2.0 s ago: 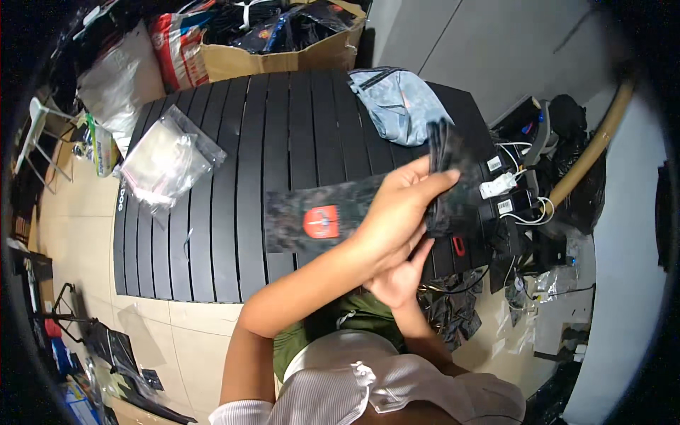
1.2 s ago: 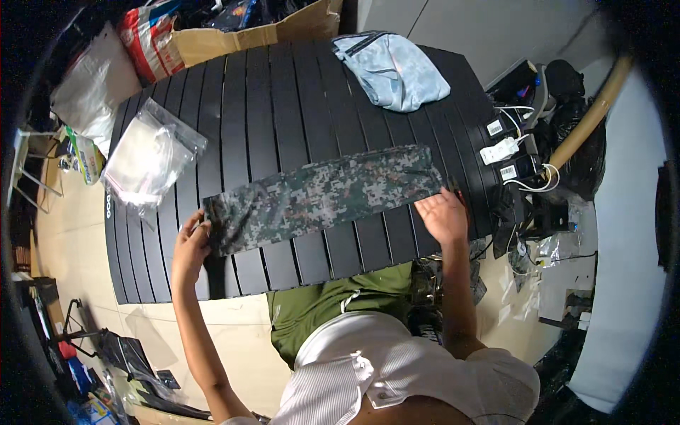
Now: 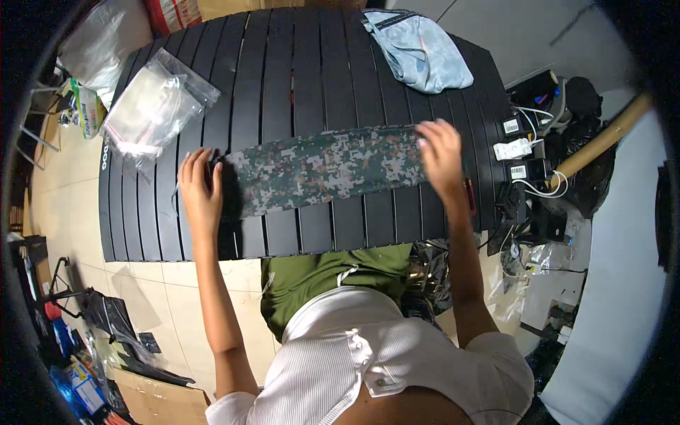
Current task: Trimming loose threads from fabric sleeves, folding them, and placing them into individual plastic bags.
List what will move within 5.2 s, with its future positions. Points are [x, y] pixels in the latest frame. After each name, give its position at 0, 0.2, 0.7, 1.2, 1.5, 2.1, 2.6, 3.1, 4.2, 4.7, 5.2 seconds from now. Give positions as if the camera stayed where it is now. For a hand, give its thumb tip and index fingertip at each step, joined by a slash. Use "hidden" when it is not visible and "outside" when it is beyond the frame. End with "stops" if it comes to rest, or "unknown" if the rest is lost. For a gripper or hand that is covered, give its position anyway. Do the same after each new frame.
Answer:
camouflage fabric sleeves: [324, 168] [336, 166] [339, 166] [341, 164] [341, 164] [336, 168] [336, 163] [301, 165] [278, 175] [279, 176] [286, 185]
left hand: [218, 167]/[211, 152] [234, 173]/[225, 154] unknown
right hand: [420, 144]/[417, 130] [372, 173]/[371, 158] [370, 162]/[373, 157] [323, 202]/[323, 205] [287, 250]/[284, 254] [436, 151]/[449, 139] [441, 150]/[454, 151] [340, 228]/[340, 191] [345, 200]/[342, 175] [353, 195]/[350, 176] [347, 227]/[345, 189]

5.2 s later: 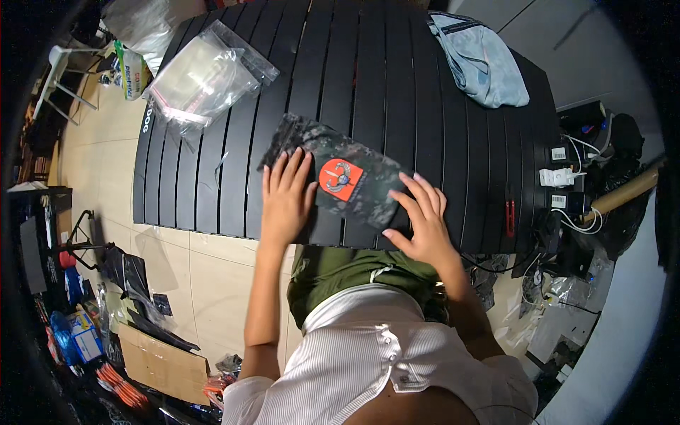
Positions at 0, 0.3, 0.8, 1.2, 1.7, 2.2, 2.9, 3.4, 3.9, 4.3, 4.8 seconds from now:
camouflage fabric sleeves: [338, 175] [323, 176] [348, 183] [351, 205] [354, 183] [354, 199] [357, 147] [356, 147] [357, 152] [357, 150] [349, 155]
left hand: [311, 183]/[307, 156] [342, 217]/[328, 170] [344, 264]/[362, 245] [332, 263]/[345, 245] [321, 165]/[316, 157] [326, 185]/[325, 163] [333, 185]/[337, 166] [328, 185]/[329, 177] [335, 174]/[330, 147] [335, 183]/[336, 129] [263, 123]/[248, 105]
right hand: [392, 227]/[396, 190] [391, 234]/[386, 198] [392, 259]/[385, 232] [398, 254]/[396, 244] [369, 147]/[371, 147] [371, 185]/[361, 161] [387, 190]/[386, 172] [383, 189]/[383, 181] [374, 180]/[383, 159] [369, 189]/[378, 133] [371, 193]/[379, 138]

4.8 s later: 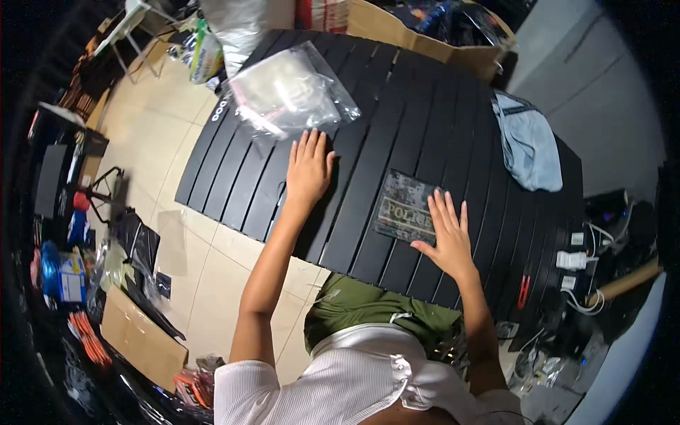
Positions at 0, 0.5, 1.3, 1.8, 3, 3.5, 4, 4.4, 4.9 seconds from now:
clear plastic bag: hidden hidden [298, 123] [300, 124] [309, 131] [286, 151] [309, 200] [348, 189] [417, 167]
clear plastic bag: hidden hidden hidden hidden [303, 129] [264, 157] [294, 204] [311, 191] [305, 154]
left hand: [332, 154]/[323, 133] [295, 143]/[286, 122] [287, 149]/[282, 145] [286, 149]/[284, 146] [279, 145]/[280, 142] [211, 154]/[233, 144] [247, 153]/[273, 143] [266, 152]/[293, 147] [325, 190]/[314, 162]

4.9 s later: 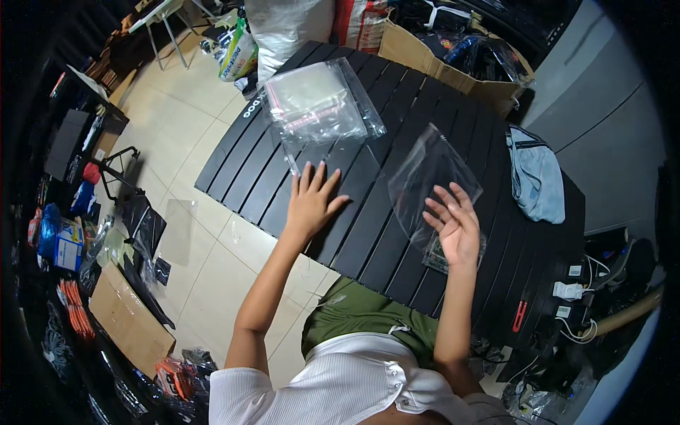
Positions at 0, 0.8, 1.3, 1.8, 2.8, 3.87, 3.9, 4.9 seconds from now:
clear plastic bag: [433, 186] [421, 205] [393, 236] [405, 196] [402, 186] [415, 198] [416, 194] [448, 186]
left hand: [344, 199]/[337, 171] [377, 202]/[386, 196] [357, 235]/[375, 224] [391, 228]/[394, 196] [409, 236]/[424, 216] [394, 223]/[406, 219] [396, 217]/[411, 211] [464, 243]/[465, 212]
right hand: [454, 205]/[451, 184] [448, 215]/[475, 193] [429, 259]/[432, 238] [383, 271]/[391, 245] [384, 252]/[387, 221] [409, 268]/[426, 247] [412, 264]/[432, 242] [476, 255]/[478, 261]

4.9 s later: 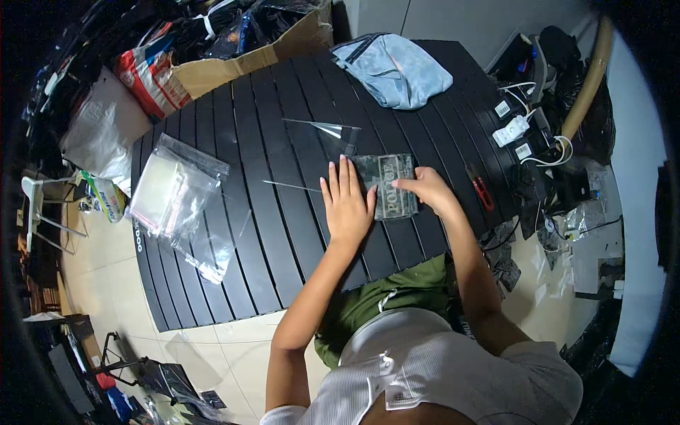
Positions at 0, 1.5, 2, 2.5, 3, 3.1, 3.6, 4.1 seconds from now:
camouflage fabric sleeves: [384, 186] [404, 207] [376, 194] [381, 183] [378, 174] [372, 184] [378, 179] [367, 176]
clear plastic bag: [313, 157] [315, 154] [324, 156] [326, 163] [325, 160] [319, 163] [331, 159] [337, 168]
left hand: [372, 187]/[348, 162] [320, 180]/[320, 161] [331, 191]/[336, 163] [343, 208]/[352, 176] [350, 230]/[365, 182] [354, 230]/[367, 179] [356, 234]/[370, 187] [380, 237]/[378, 195]
right hand: [395, 184]/[403, 184] [422, 202]/[407, 200] [398, 185]/[379, 184] [395, 172]/[380, 175] [391, 173]/[377, 170] [386, 179]/[374, 175] [396, 181]/[380, 174] [390, 189]/[374, 186]

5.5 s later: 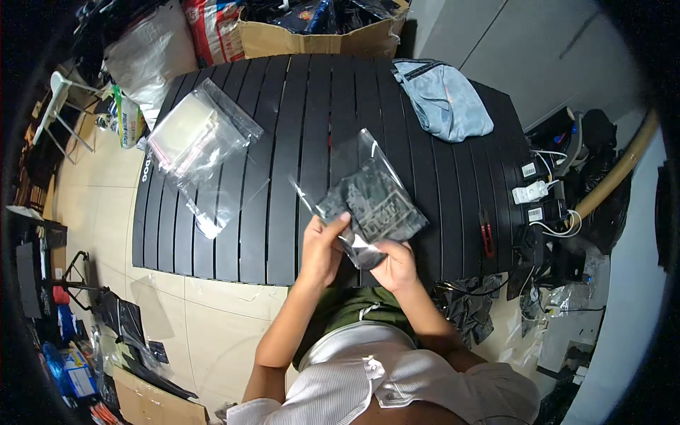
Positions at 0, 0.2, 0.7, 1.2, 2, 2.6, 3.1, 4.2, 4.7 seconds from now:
camouflage fabric sleeves: [374, 208] [376, 212] [376, 210] [372, 212] [355, 213] [376, 232] [376, 238] [376, 244] [374, 238]
clear plastic bag: [359, 197] [356, 191] [367, 202] [372, 215] [358, 221] [380, 224] [377, 231] [376, 240] [374, 234]
thin adhesive backing strip: hidden hidden hidden hidden hidden hidden [379, 187] [366, 197] [480, 180]
left hand: [343, 213]/[339, 192] [334, 201]/[340, 179] [362, 211]/[350, 186] [345, 215]/[359, 205] [314, 226]/[345, 207] [311, 214]/[318, 187] [343, 200]/[351, 203] [348, 205]/[351, 203] [335, 202]/[333, 195]
right hand: [378, 246]/[370, 213] [382, 239]/[373, 210] [376, 237]/[375, 209] [375, 246]/[372, 214] [418, 254]/[432, 219] [404, 217]/[401, 209] [408, 202]/[393, 206] [369, 193]/[370, 191] [504, 174]/[500, 172]

